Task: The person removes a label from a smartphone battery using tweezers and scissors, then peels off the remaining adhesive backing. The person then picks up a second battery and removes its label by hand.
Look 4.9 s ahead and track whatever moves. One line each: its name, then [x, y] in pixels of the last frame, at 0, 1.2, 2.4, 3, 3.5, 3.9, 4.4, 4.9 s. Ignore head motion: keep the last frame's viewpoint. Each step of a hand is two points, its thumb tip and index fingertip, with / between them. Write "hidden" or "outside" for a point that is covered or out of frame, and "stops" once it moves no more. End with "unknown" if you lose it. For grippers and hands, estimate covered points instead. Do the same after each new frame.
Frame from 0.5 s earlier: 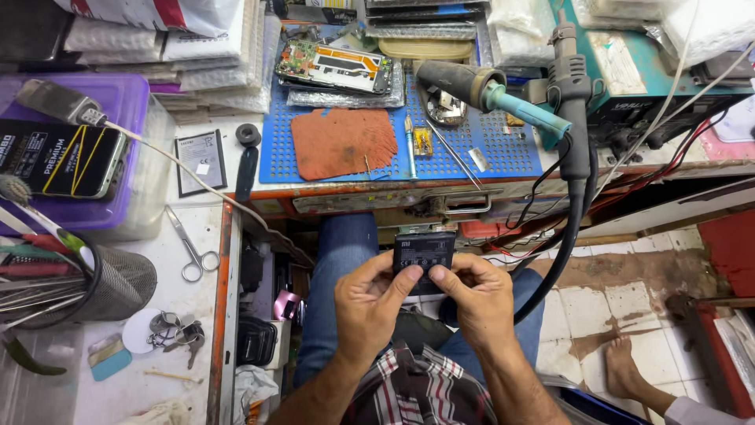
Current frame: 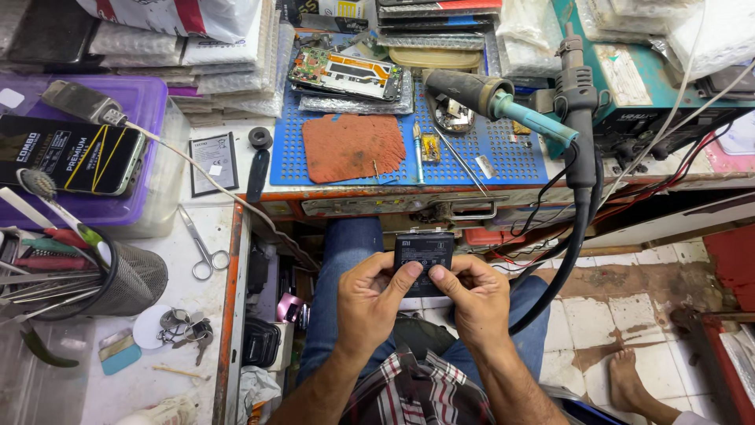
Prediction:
black smartphone battery: [423, 261] [387, 227] [388, 264] [386, 270] [387, 283] [381, 265] [352, 241] [338, 151]
left hand: [416, 268]/[417, 259] [378, 239]/[372, 213] [369, 250]/[368, 232] [375, 255]/[374, 246] [378, 256]/[377, 248] [377, 252]/[372, 231] [352, 228]/[337, 202] [329, 136]/[286, 102]
right hand: [438, 273]/[440, 265] [405, 238]/[401, 228] [402, 276]/[399, 254] [410, 236]/[405, 243] [404, 253]/[402, 250] [406, 250]/[400, 239] [512, 215]/[520, 173] [503, 231]/[509, 187]

